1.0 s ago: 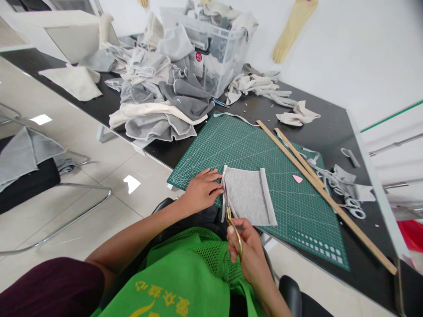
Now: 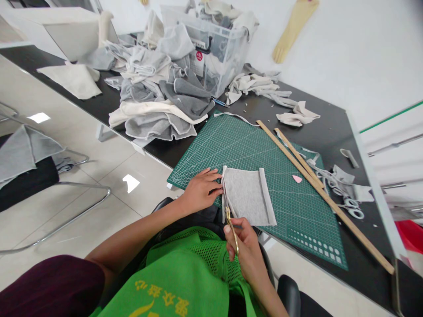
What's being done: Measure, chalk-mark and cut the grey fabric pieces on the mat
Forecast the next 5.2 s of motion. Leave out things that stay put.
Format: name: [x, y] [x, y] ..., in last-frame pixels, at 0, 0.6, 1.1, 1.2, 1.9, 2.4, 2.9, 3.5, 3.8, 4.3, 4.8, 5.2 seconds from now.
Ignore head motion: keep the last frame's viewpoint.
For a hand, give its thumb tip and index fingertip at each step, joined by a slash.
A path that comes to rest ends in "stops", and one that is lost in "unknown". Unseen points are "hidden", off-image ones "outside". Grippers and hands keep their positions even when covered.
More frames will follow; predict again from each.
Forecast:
gold-handled scissors: [229, 217] [229, 218] [228, 219] [228, 219] [228, 216] [227, 213] [227, 211] [227, 209] [227, 210] [227, 212] [233, 231] [266, 210]
right hand: [226, 225]/[228, 226] [226, 229]/[228, 230] [226, 232]/[228, 230] [226, 232]/[228, 230] [226, 228]/[229, 227] [226, 223]/[228, 223] [225, 219]/[227, 220] [226, 217]/[226, 218] [226, 218]/[225, 220] [227, 220]/[226, 221] [240, 247]/[236, 244] [277, 216]/[270, 219]

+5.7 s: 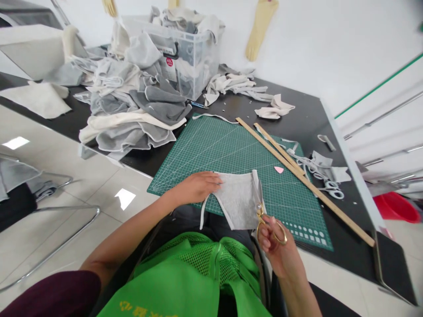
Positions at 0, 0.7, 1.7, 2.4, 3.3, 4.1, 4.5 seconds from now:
gold-handled scissors: [261, 213] [240, 237] [216, 222] [209, 217] stops
grey fabric piece with rolled edges: [239, 200] [238, 199] [234, 200] [230, 199] stops
left hand: [211, 189]/[222, 193] [204, 199]/[214, 193] [203, 213]/[210, 195] [204, 215]/[205, 192] [195, 194]/[205, 193] [195, 195]/[202, 196] [194, 196]/[202, 197]
right hand: [270, 217]/[265, 222] [248, 255]/[239, 238] [217, 234]/[217, 233] [207, 228]/[209, 227] [216, 228]/[213, 230] [210, 231]/[209, 229] [209, 228]/[209, 227]

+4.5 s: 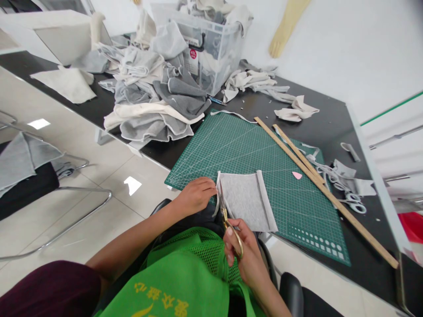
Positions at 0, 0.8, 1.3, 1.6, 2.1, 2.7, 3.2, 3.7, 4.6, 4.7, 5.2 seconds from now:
gold-handled scissors: [225, 217] [225, 216] [224, 217] [224, 218] [226, 219] [231, 221] [258, 228] [255, 220] [247, 215] stops
grey fabric piece with rolled edges: [246, 202] [245, 201] [246, 201] [246, 201] [244, 200] [246, 201] [275, 213] [271, 210] [267, 210] stops
left hand: [212, 193]/[219, 195] [211, 193]/[218, 196] [211, 193]/[218, 196] [215, 193]/[220, 192] [216, 186]/[222, 181] [212, 191]/[222, 189] [245, 194]/[250, 191] [235, 193]/[243, 190] [230, 189]/[241, 188] [230, 189]/[241, 188] [234, 190]/[241, 188]
right hand: [228, 227]/[226, 226] [228, 226]/[226, 226] [225, 229]/[224, 226] [225, 230]/[224, 226] [227, 230]/[226, 227] [238, 230]/[233, 231] [266, 238]/[260, 244] [258, 231]/[255, 233] [248, 222]/[246, 224] stops

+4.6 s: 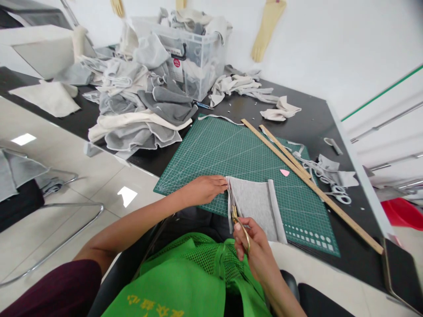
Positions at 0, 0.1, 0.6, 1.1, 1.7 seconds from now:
gold-handled scissors: [236, 217] [236, 216] [235, 217] [237, 214] [233, 207]
right hand: [236, 223]/[235, 225] [236, 223]/[235, 224] [235, 225]/[234, 225] [239, 221]/[238, 226] [234, 213]/[235, 219]

